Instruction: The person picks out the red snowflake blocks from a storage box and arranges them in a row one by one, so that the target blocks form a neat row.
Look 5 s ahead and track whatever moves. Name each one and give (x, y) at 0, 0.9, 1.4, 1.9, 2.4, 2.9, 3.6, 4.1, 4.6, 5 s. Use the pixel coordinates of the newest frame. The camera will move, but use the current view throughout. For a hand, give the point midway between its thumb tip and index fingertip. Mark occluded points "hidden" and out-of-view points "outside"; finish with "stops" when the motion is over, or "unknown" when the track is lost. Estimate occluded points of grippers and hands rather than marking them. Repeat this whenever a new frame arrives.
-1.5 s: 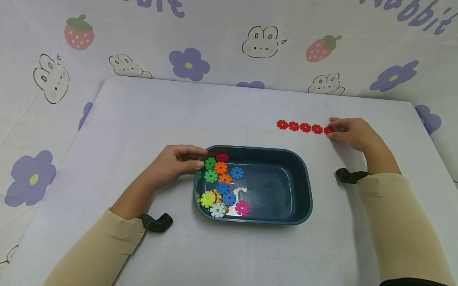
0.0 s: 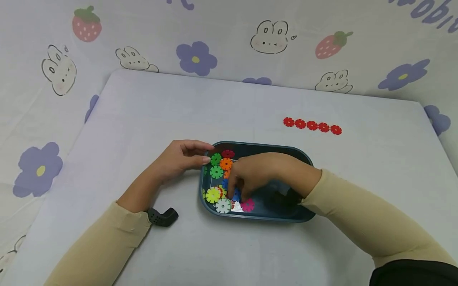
red snowflake block: hidden hidden (241, 185) (246, 166) (277, 134) (332, 107) (353, 124) (351, 130) stops
right hand: (240, 195) (248, 188) (246, 184) (245, 168) (274, 139) (322, 112) (342, 125) (339, 129) (338, 131) unknown

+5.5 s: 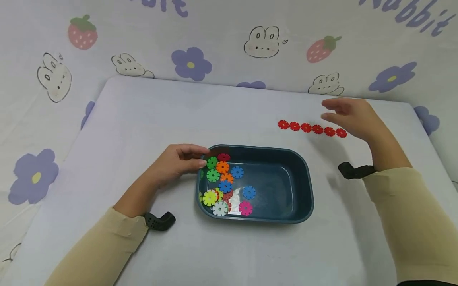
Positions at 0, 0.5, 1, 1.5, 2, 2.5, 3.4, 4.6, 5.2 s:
red snowflake block: hidden hidden (221, 168) (223, 169) (226, 170) (232, 171) (232, 169) (283, 105) (273, 121)
right hand: (316, 114) (244, 157) (237, 174) (228, 169) (228, 170) (233, 173) (230, 169) (279, 111) (270, 124)

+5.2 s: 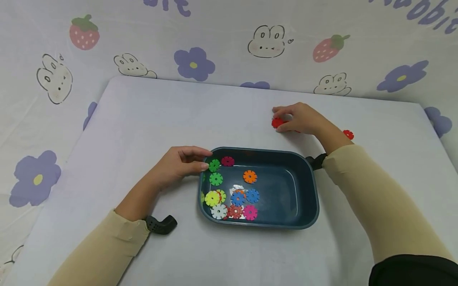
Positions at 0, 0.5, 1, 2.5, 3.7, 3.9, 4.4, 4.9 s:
red snowflake block: (235, 211) (235, 211) (235, 211) (235, 211) (235, 211) (235, 211) (238, 211) (241, 190)
right hand: (274, 125) (275, 125) (280, 112) (227, 201) (224, 199) (227, 196) (241, 207) (244, 190)

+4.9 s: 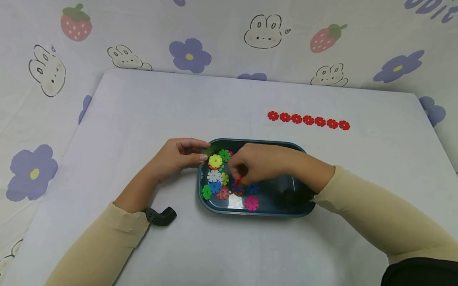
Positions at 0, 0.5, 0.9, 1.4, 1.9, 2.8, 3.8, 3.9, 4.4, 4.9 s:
red snowflake block: (238, 180) (275, 136) (333, 110) (360, 118) (359, 123) (358, 125) stops
right hand: (242, 182) (273, 140) (323, 114) (348, 119) (347, 123) (346, 125) (342, 117) (335, 111) (262, 128) (229, 191)

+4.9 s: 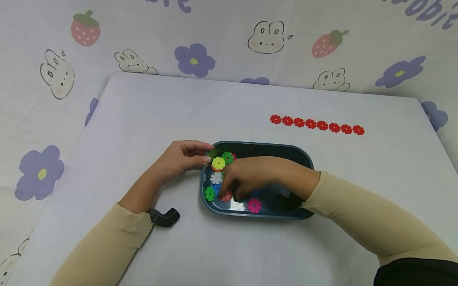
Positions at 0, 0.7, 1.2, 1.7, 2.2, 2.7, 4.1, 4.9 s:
red snowflake block: (226, 195) (222, 199) (226, 193) (250, 112) (282, 102) (267, 117) stops
red snowflake block: hidden hidden hidden hidden hidden hidden (218, 170) (230, 171)
right hand: (232, 193) (225, 196) (231, 192) (249, 118) (278, 108) (264, 119) (232, 159) (230, 172)

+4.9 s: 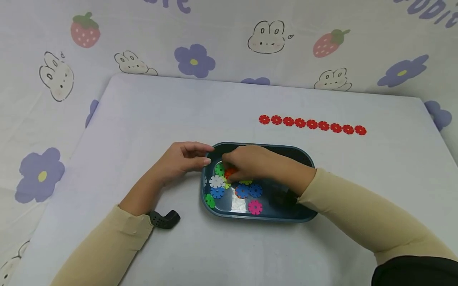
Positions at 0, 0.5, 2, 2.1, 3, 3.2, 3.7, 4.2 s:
red snowflake block: (230, 172) (233, 175) (305, 124) (323, 120) (368, 129) (376, 130) stops
right hand: (230, 173) (232, 177) (298, 130) (314, 124) unknown

